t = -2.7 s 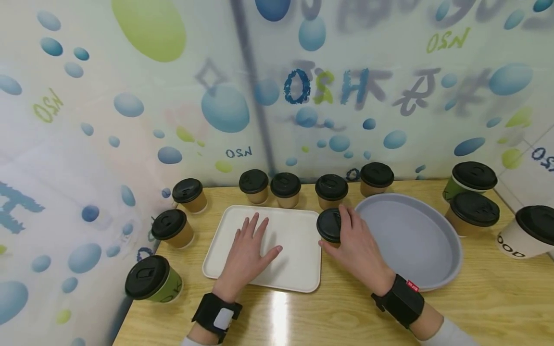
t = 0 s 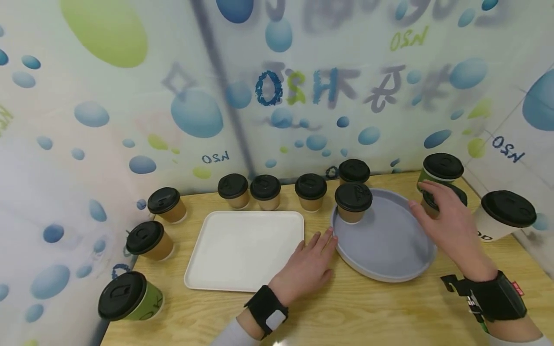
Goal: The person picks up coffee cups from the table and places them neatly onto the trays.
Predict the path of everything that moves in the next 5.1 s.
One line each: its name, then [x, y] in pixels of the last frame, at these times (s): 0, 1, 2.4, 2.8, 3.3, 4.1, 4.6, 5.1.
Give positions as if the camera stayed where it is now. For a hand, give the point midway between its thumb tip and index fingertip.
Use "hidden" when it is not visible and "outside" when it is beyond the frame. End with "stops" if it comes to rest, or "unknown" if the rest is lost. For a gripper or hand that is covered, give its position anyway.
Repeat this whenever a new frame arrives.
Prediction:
white lettered cup with black lid: [502, 215] [490, 215] [500, 214] [506, 210] [487, 197] [421, 199] [398, 200] [395, 198]
left hand: [331, 255] [352, 283] [337, 264] [337, 263] [338, 267] stops
right hand: [413, 192] [497, 198] [516, 206] [522, 201] [502, 189] [423, 192] [398, 192] [394, 190]

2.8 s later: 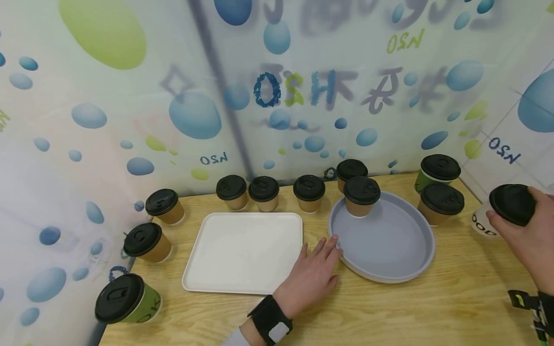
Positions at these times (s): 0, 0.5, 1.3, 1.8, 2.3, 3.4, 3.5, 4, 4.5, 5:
brown paper cup with black lid: [360, 197] [360, 197] [360, 197] [360, 197] [360, 197] [360, 197] [357, 199] [349, 208] [346, 213] [346, 213]
white lettered cup with black lid: [503, 210] [484, 197] [418, 200] [396, 200] [393, 198] [395, 198] [394, 197] [379, 193] [372, 192] [372, 192]
right hand: [518, 201] [499, 189] [420, 193] [395, 193] [392, 191] [433, 182] [437, 182] stops

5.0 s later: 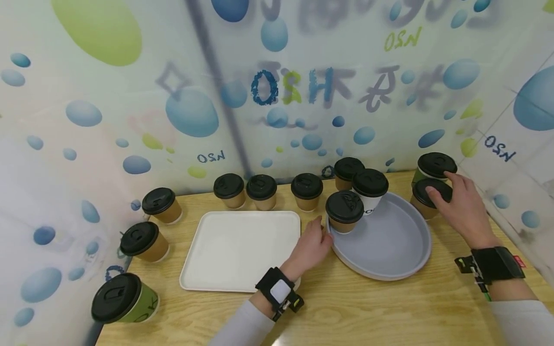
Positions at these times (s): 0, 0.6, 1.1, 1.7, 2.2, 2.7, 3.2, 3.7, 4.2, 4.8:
brown paper cup with black lid: [344, 211] [344, 217] [349, 229] [350, 231] [350, 231] [350, 231] [350, 231] [350, 231] [350, 231] [354, 236]
white lettered cup with black lid: [370, 190] [364, 189] [353, 193] [352, 195] [352, 195] [352, 195] [352, 195] [352, 195] [352, 195] [349, 200]
brown paper cup with black lid: [430, 197] [430, 197] [427, 196] [432, 192] [402, 190] [387, 195] [385, 197] stops
left hand: [322, 225] [328, 233] [332, 256] [328, 251] stops
right hand: [436, 180] [432, 183] [429, 187] [430, 184] [400, 184] [384, 189] [381, 191] [381, 192] [382, 189] [405, 186]

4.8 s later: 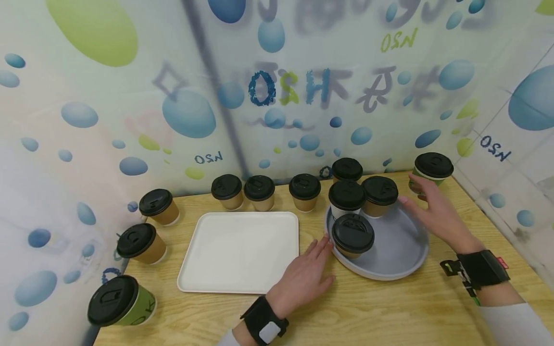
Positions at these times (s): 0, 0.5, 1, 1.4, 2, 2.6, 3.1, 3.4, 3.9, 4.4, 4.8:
brown paper cup with black lid: [352, 236] [365, 245] [374, 248] stops
white lettered cup with black lid: [346, 200] [344, 211] [344, 218] stops
brown paper cup with black lid: [378, 196] [370, 194] [363, 194] stops
green paper cup with black lid: [430, 171] [430, 171] [430, 171] [430, 171] [430, 171] [429, 173] [429, 172] [431, 173] [439, 171] [435, 168] [420, 180]
left hand: [329, 259] [336, 278] [325, 247] [323, 225] [325, 229] stops
right hand: [402, 186] [416, 190] [425, 186] [434, 176] [443, 162] [437, 164] [432, 171] [434, 172] [441, 171] [426, 167] [409, 179]

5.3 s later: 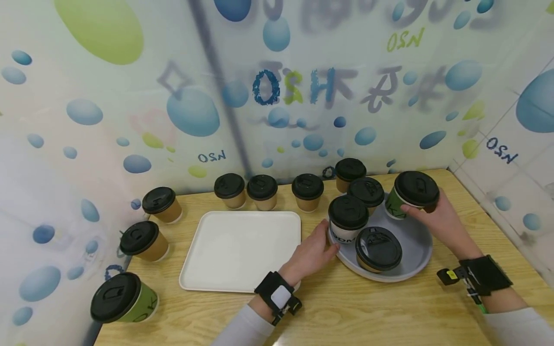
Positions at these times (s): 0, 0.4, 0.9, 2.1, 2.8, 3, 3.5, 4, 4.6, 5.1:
brown paper cup with black lid: [378, 250] [378, 250] [378, 250] [378, 250] [398, 253] [404, 252] [412, 248] [422, 235] [419, 218] [407, 204]
white lettered cup with black lid: [347, 219] [347, 219] [347, 219] [347, 219] [355, 232] [360, 237] [368, 243] [388, 249] [408, 248] [423, 233]
brown paper cup with black lid: [366, 195] [366, 195] [366, 195] [366, 195] [355, 197] [351, 203] [350, 211] [351, 221] [363, 237] [383, 246]
green paper cup with black lid: [410, 196] [406, 201] [405, 201] [405, 200] [390, 192] [382, 190] [375, 188] [362, 188] [347, 202] [346, 218]
right hand: [401, 194] [401, 199] [397, 199] [423, 199] [429, 203] [432, 203] [434, 206] [433, 208] [442, 216] [440, 226]

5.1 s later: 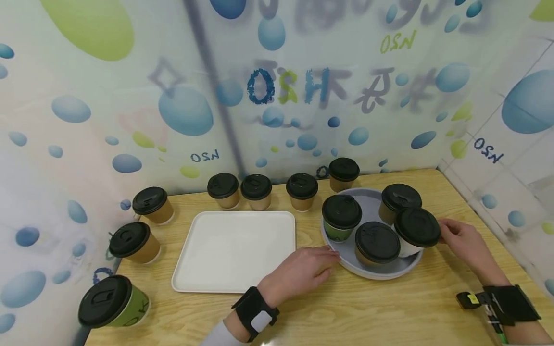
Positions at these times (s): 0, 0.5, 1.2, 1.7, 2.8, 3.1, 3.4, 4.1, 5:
brown paper cup with black lid: [399, 203] [390, 199] [386, 197] stops
white lettered cup with black lid: [415, 232] [417, 222] [415, 217] stops
brown paper cup with black lid: [377, 244] [386, 245] [391, 245] stops
green paper cup with black lid: [341, 217] [344, 225] [348, 230] stops
brown paper cup with black lid: [301, 191] [301, 191] [301, 191] [301, 191] [303, 191] [305, 190] [312, 190] [333, 188] [349, 196]
left hand: [331, 264] [330, 266] [325, 263] [293, 204] [296, 188] [298, 187] [307, 187] [327, 183] [341, 193]
right hand: [431, 224] [424, 237] [418, 245] [417, 243] stops

